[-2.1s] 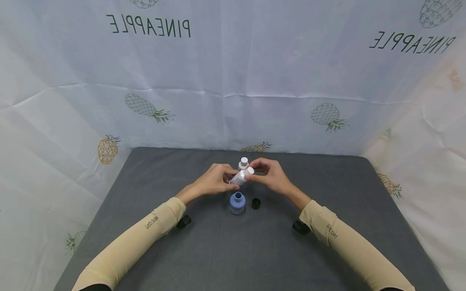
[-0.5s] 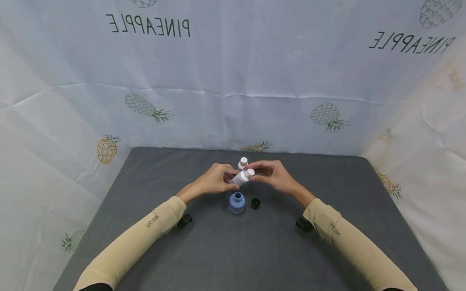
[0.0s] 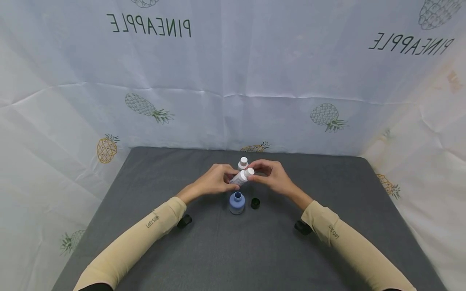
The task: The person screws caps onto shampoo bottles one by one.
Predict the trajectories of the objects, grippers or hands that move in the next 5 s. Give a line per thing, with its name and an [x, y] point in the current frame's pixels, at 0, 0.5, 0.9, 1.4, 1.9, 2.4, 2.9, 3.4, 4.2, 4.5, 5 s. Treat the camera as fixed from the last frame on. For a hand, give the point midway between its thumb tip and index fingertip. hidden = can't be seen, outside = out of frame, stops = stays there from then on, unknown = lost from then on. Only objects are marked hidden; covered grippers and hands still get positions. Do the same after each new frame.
left hand: [240, 183] [241, 181] [241, 180] [241, 181] [241, 183] [241, 183] [241, 183] [242, 185] [242, 187] [237, 186] [231, 203]
right hand: [248, 175] [248, 172] [249, 172] [249, 173] [246, 175] [246, 176] [246, 176] [251, 171] [260, 176] [261, 178] [258, 185]

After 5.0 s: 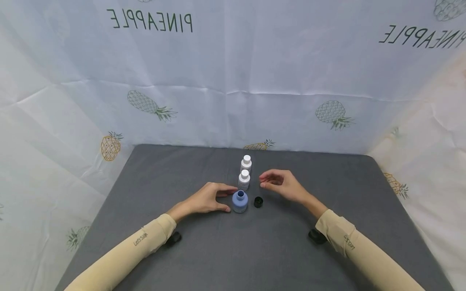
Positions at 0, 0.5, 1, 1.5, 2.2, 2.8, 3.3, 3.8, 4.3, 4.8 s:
black bottle cap: [258, 202] [258, 202] [258, 202] [258, 202] [259, 199] [257, 189] [255, 191] [254, 187] [249, 185] [249, 187]
right hand: [261, 184] [259, 196] [258, 203] [258, 204] [259, 201] [256, 192] [253, 194] [250, 190] [247, 188] [246, 190]

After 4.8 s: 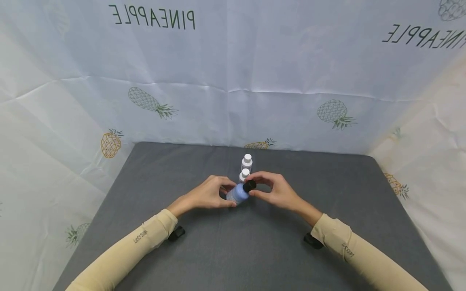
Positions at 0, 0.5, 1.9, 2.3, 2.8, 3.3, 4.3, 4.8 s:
black bottle cap: [250, 186] [252, 184] [250, 183] [250, 182] [250, 180] [251, 176] [254, 181] [254, 180]
left hand: [237, 199] [239, 199] [239, 196] [240, 194] [240, 192] [240, 188] [242, 190] [243, 190]
right hand: [247, 189] [249, 188] [250, 185] [251, 185] [250, 184] [251, 180] stops

